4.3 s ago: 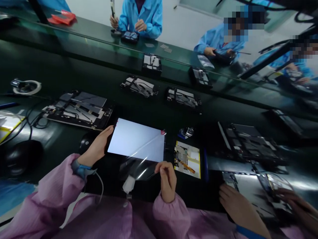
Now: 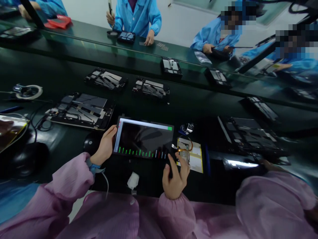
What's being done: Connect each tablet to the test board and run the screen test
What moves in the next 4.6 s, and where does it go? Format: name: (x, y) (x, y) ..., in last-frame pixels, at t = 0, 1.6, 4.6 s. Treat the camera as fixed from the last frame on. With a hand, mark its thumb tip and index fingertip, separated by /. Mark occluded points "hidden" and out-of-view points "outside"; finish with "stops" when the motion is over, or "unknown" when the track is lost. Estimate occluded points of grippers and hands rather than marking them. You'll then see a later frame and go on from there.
right hand: (168, 163)/(168, 155) (146, 164)/(144, 155) (177, 145)/(171, 144)

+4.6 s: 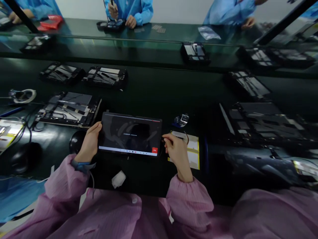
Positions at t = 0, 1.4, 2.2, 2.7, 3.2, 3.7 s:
right hand: (167, 138)/(162, 137) (168, 139)/(163, 134) (172, 167)/(172, 162) (106, 160)/(107, 146) (142, 159)/(142, 150) (143, 159)/(142, 153)

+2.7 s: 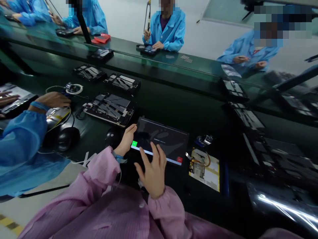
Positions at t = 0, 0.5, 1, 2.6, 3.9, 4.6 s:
right hand: (140, 161)/(143, 149) (171, 168)/(171, 160) (172, 169)/(169, 163) (186, 168)/(184, 162) (180, 171)/(181, 165) (184, 169)/(182, 162)

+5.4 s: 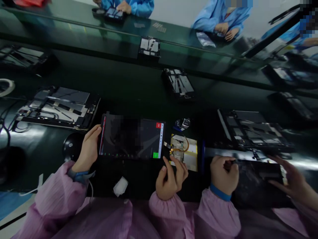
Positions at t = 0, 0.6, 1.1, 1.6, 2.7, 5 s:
white USB cable: (92, 188) (92, 188) (92, 188) (92, 188) (123, 177) (125, 169)
right hand: (237, 164)/(212, 153) (154, 170)/(151, 158) (143, 165)/(141, 156) (109, 199)/(98, 195) (167, 163)/(162, 157) (233, 163)/(231, 160)

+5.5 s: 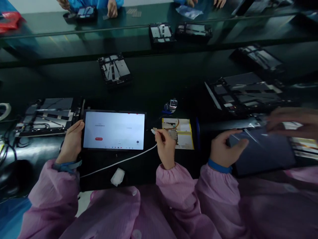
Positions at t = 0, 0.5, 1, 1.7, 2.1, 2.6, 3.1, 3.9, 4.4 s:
white USB cable: (121, 161) (120, 159) (120, 159) (121, 158) (118, 158) (114, 160) (117, 160) stops
right hand: (239, 133)/(226, 124) (227, 136)/(209, 129) (230, 134)/(207, 137) (215, 132)/(202, 131) (154, 129)/(157, 124) (142, 149)/(139, 140) (125, 161)/(121, 152) (150, 148)/(146, 139) (149, 135)/(147, 129)

